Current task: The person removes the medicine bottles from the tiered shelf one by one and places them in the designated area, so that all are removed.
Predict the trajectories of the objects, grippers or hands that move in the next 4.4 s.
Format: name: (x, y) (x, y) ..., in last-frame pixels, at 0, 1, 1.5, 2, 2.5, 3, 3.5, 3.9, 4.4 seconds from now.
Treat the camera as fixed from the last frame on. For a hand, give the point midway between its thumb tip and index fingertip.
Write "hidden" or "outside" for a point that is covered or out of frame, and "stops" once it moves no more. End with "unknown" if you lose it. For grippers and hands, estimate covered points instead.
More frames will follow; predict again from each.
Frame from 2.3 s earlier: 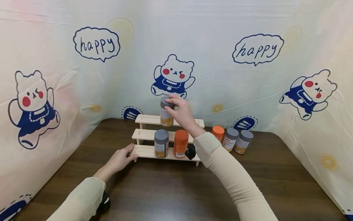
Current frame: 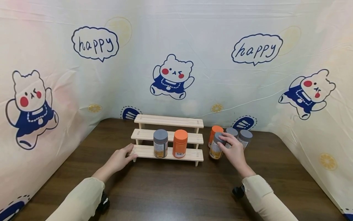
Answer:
right hand: (214, 140) (214, 145) (214, 145) (214, 139) (204, 132) (188, 134) (177, 140) stops

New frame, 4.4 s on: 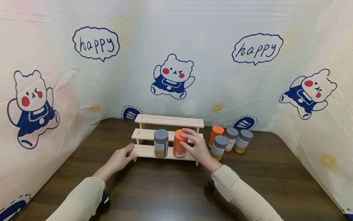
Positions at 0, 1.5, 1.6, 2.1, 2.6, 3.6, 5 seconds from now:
orange medicine bottle: (180, 144) (207, 130) (211, 129) (228, 128) (239, 133) (236, 149) (234, 151)
right hand: (175, 139) (205, 125) (210, 124) (229, 122) (241, 126) (233, 144) (231, 146)

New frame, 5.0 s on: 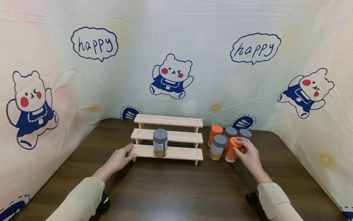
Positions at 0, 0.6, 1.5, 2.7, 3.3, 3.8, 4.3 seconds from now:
right hand: (230, 146) (229, 145) (212, 129) (158, 137) (153, 140) stops

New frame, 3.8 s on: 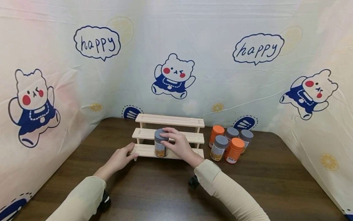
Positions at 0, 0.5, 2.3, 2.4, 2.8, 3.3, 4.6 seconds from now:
gray-capped medicine bottle: (161, 143) (162, 143) (234, 127) (240, 127) (255, 132) (256, 145) (249, 152)
right hand: (155, 139) (157, 139) (238, 121) (243, 121) (259, 126) (257, 138) (248, 148)

